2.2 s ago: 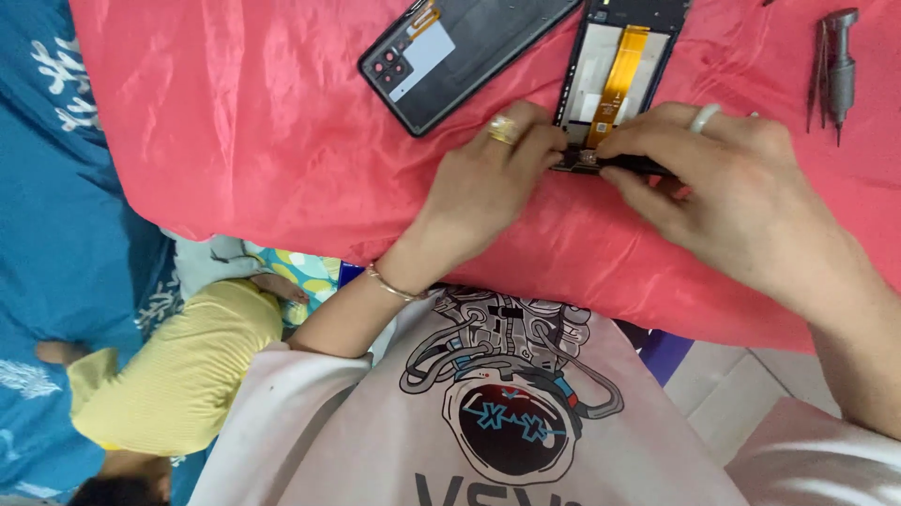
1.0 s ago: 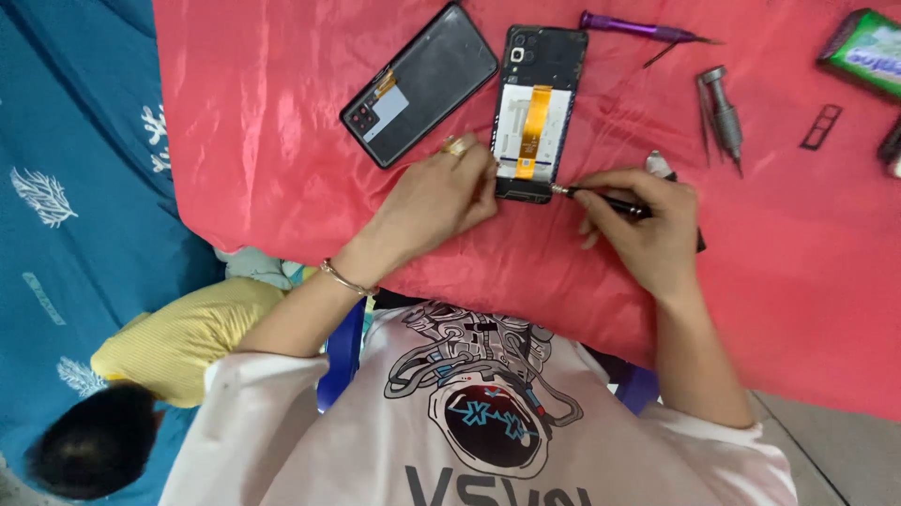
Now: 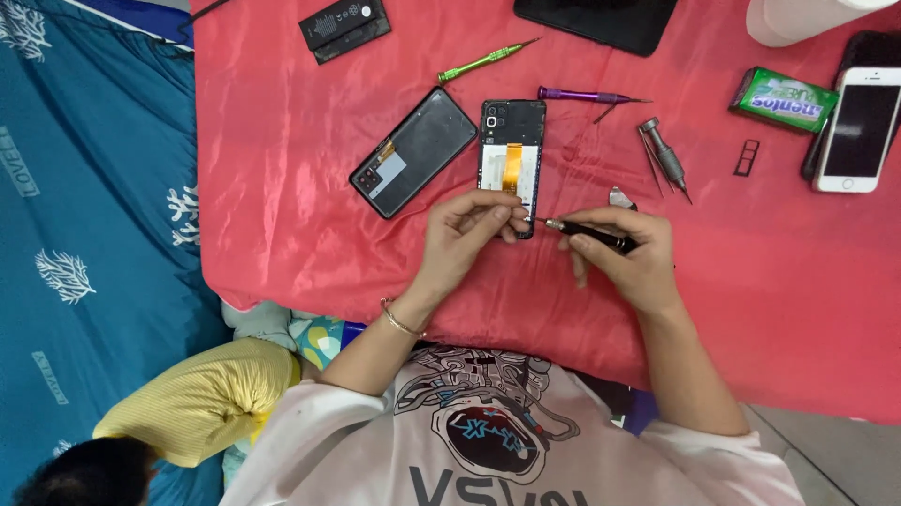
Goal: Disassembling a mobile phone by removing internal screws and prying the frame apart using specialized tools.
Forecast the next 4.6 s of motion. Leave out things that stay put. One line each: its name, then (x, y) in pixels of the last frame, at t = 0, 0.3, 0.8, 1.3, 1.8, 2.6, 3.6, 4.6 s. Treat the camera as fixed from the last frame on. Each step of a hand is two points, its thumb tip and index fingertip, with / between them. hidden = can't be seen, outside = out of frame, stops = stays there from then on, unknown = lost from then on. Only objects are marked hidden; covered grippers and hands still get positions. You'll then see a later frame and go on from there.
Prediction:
black precision screwdriver with silver chuck: (590, 235) (585, 235) (583, 227) (582, 228) (580, 230) (571, 228) (519, 219) (546, 227)
left hand: (503, 209)/(518, 199) (504, 215)/(512, 205) (506, 211)/(515, 208) (510, 210)/(517, 206) (510, 213)/(515, 207) (497, 228)/(498, 216) (487, 213)/(490, 204) (492, 219)/(491, 212)
right hand: (575, 239)/(570, 216) (566, 242)/(562, 219) (558, 233)/(559, 215) (559, 232)/(555, 217) (561, 232)/(557, 218) (559, 235)/(554, 220) (515, 219)/(521, 205) (541, 229)/(539, 218)

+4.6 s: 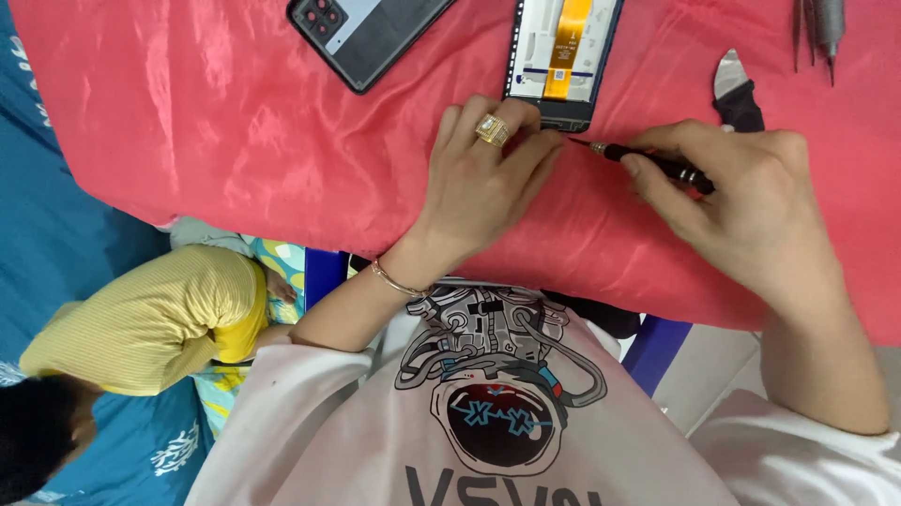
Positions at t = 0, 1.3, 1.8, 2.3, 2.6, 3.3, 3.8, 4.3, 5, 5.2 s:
black precision screwdriver with silver chuck: (650, 163) (681, 185) (687, 186) (688, 189) (691, 189) (687, 188) (689, 181) (675, 163) (631, 169) (627, 166)
left hand: (557, 142)/(558, 130) (563, 170)/(567, 156) (561, 173)/(568, 158) (567, 177)/(569, 162) (562, 177)/(567, 159) (565, 177)/(570, 160) (563, 178)/(564, 162) (539, 152)/(543, 118) (543, 138)/(541, 106) (542, 134)/(543, 106)
right hand: (640, 166)/(640, 146) (660, 189)/(662, 170) (670, 189)/(666, 171) (669, 192)/(670, 171) (670, 191)/(671, 170) (668, 195)/(672, 171) (655, 192)/(670, 165) (646, 172)/(659, 144) (616, 171)/(617, 143) (612, 170)/(612, 143)

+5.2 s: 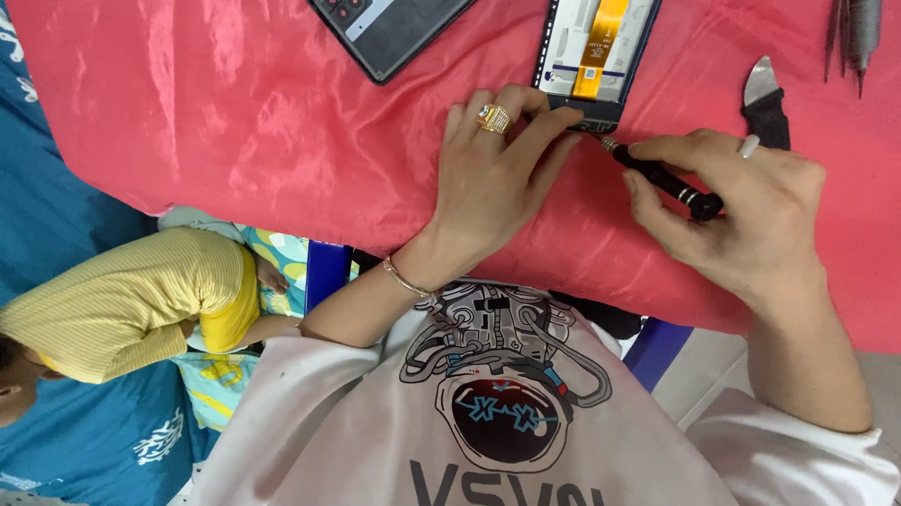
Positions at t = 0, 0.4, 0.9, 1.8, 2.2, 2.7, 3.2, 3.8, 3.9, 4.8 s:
black precision screwdriver with silver chuck: (657, 174) (654, 171) (627, 151) (616, 142) hidden hidden hidden hidden hidden (641, 148)
left hand: (571, 136)/(576, 108) (568, 133)/(576, 108) (563, 133)/(570, 107) (550, 132)/(559, 91) (549, 137)/(558, 89) (549, 134)/(547, 56) (546, 134)/(555, 73) (546, 130)/(552, 81) (546, 127)/(548, 79) (547, 125)/(547, 73)
right hand: (640, 177)/(644, 150) (638, 170)/(638, 145) (621, 157)/(645, 134) (609, 147)/(682, 153) (673, 144)/(640, 106) (614, 142)/(678, 152) (667, 154)/(634, 116) (667, 160)/(614, 119) (661, 157)/(613, 115) (640, 148)/(658, 145)

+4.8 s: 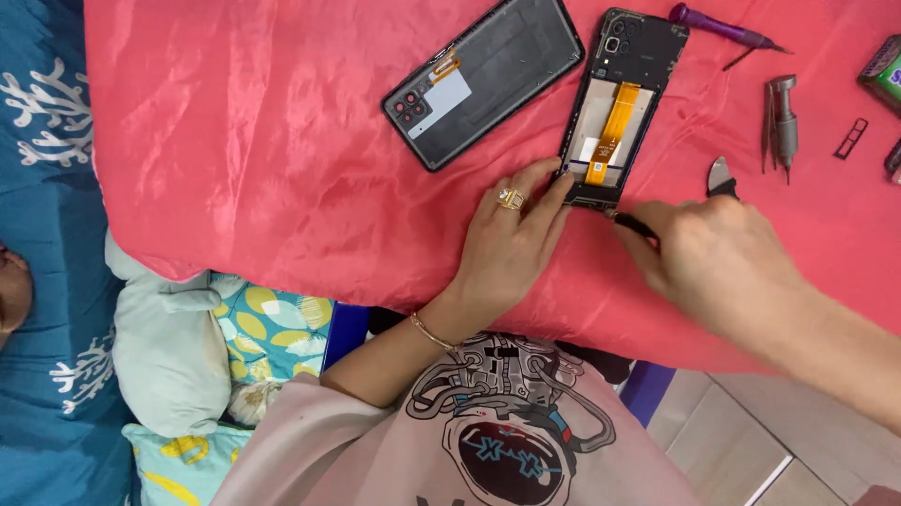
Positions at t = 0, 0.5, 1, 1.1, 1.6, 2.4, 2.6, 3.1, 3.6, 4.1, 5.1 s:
black precision screwdriver with silver chuck: (636, 226) (654, 88) (644, 85) (657, 86) (711, 252) (737, 328) (732, 329) (698, 319) (700, 305) (695, 295) (640, 243)
left hand: (567, 207)/(569, 171) (564, 212)/(566, 175) (562, 216)/(566, 181) (563, 219)/(565, 181) (596, 254)/(611, 190) (634, 308)/(640, 297) (625, 308)/(633, 299) (608, 306)/(613, 296) (600, 294)/(618, 284) (595, 286)/(604, 269) (566, 222)/(567, 203)
right hand: (637, 227)/(648, 225) (660, 96)/(659, 61) (648, 95)/(651, 62) (657, 93)/(661, 58) (695, 268)/(692, 233) (719, 345)/(726, 308) (711, 345)/(717, 309) (680, 345)/(687, 297) (686, 309)/(691, 288) (680, 299)/(676, 282) (628, 245)/(627, 220)

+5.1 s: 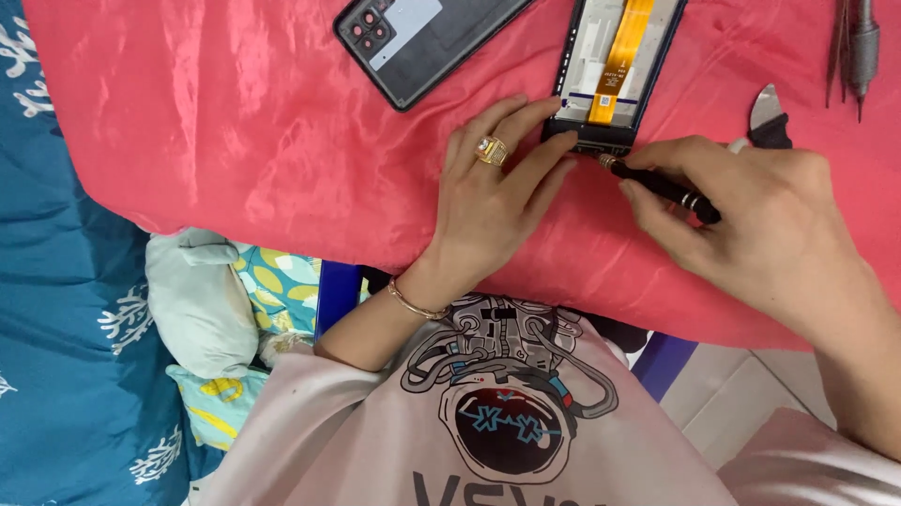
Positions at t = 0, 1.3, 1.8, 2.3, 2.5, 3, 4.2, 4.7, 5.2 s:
black precision screwdriver with silver chuck: (659, 186) (597, 169) (595, 165) (592, 161) (593, 161) hidden (609, 156) (623, 157) (617, 160)
left hand: (570, 161)/(570, 136) (554, 156)/(559, 117) (549, 156)/(552, 108) (545, 155)/(550, 109) (548, 155)/(553, 109) (546, 153)/(551, 107) (549, 151)/(556, 106) (551, 153)/(558, 109) (558, 152)/(563, 113)
right hand: (644, 188)/(643, 156) (591, 173)/(652, 159) (642, 176)/(634, 153) (634, 161)/(641, 150) (621, 160)/(648, 158) (598, 165)/(655, 169) (634, 172)/(601, 139) (621, 177)/(624, 138) (637, 167)/(607, 147)

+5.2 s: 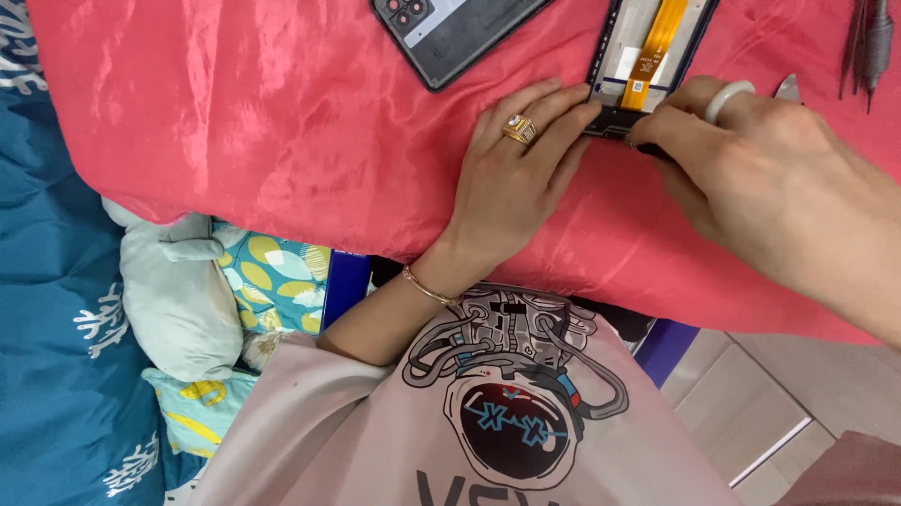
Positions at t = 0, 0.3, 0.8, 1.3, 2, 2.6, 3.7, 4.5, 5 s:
black precision screwdriver with silver chuck: (653, 150) (654, 150) (647, 150) (633, 147) (643, 148) (642, 142) (649, 147) (643, 144) (637, 135)
right hand: (673, 157)/(644, 136) (675, 159)/(647, 136) (690, 163)/(657, 129) (642, 170)/(688, 159) (653, 175)/(660, 126) (642, 144)/(681, 151) (675, 163)/(647, 104) (667, 145)/(644, 126) (650, 138)/(653, 129)

